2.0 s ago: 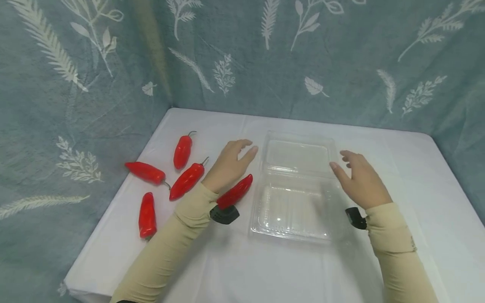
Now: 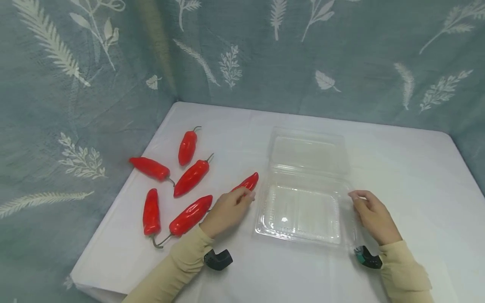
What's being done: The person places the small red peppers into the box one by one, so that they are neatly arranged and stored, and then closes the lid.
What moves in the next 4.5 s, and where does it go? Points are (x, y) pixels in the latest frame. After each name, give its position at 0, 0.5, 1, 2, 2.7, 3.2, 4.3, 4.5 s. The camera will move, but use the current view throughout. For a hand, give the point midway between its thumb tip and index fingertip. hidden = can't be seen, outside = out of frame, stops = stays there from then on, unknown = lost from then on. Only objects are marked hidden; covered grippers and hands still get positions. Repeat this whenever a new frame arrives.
small red pepper: (151, 167) (151, 167) (153, 169) (158, 166) (164, 168) (162, 160) (185, 155) (197, 154)
left hand: (245, 198) (179, 170) (137, 158) (153, 161) (158, 163) (156, 156) (183, 152) (193, 152)

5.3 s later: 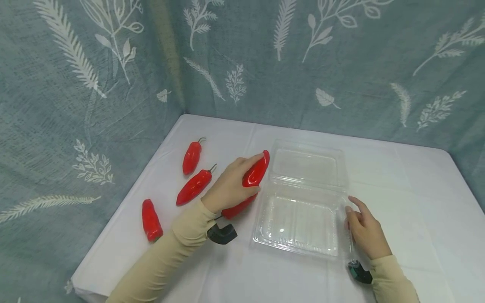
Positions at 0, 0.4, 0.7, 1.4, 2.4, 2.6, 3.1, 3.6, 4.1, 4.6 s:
small red pepper: (254, 173) (277, 179) (295, 185) (314, 201) (313, 209) (313, 209) (311, 207) stops
left hand: (252, 173) (270, 178) (286, 183) (303, 200) (302, 210) (301, 208) (297, 206) (297, 205) (299, 205) (297, 192)

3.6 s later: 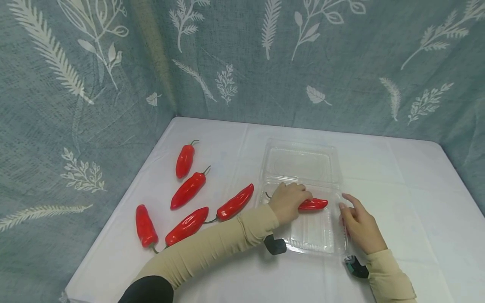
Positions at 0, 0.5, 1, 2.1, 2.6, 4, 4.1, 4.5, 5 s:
left hand: (291, 203) (293, 203) (291, 191) (201, 151) (179, 150) (180, 159) stops

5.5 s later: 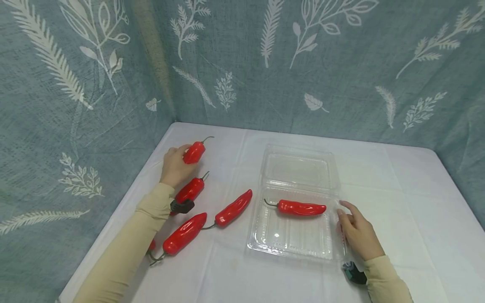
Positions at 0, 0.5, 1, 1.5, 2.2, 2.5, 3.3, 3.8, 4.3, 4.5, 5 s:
small red pepper: (190, 157) (208, 153) (232, 161) (257, 170) (286, 199) (290, 209) (292, 222) (290, 224) (289, 223) stops
left hand: (186, 155) (203, 153) (227, 161) (251, 171) (279, 198) (282, 209) (285, 221) (282, 221) (281, 220) (279, 220) (252, 205)

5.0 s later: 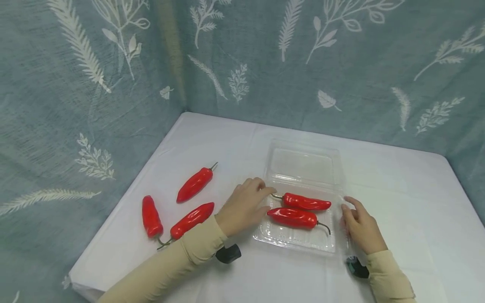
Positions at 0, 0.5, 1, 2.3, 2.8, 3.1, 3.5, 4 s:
small red pepper: (242, 201) (242, 201) (242, 198) (239, 190) (243, 189) (248, 189) (256, 190) (273, 197)
left hand: (262, 199) (237, 195) (232, 199) (230, 194) (233, 192) (238, 192) (246, 193) (261, 199)

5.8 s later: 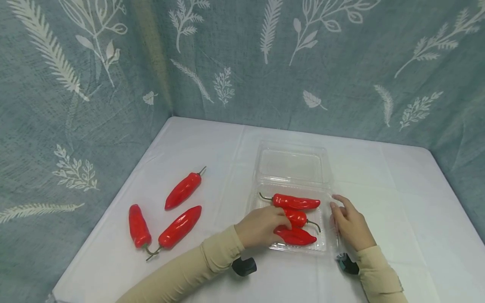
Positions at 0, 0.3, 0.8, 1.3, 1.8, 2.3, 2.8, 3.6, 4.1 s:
left hand: (276, 233) (277, 233) (278, 232) (277, 231) (261, 210) (213, 175) (190, 177) (184, 182) (184, 182)

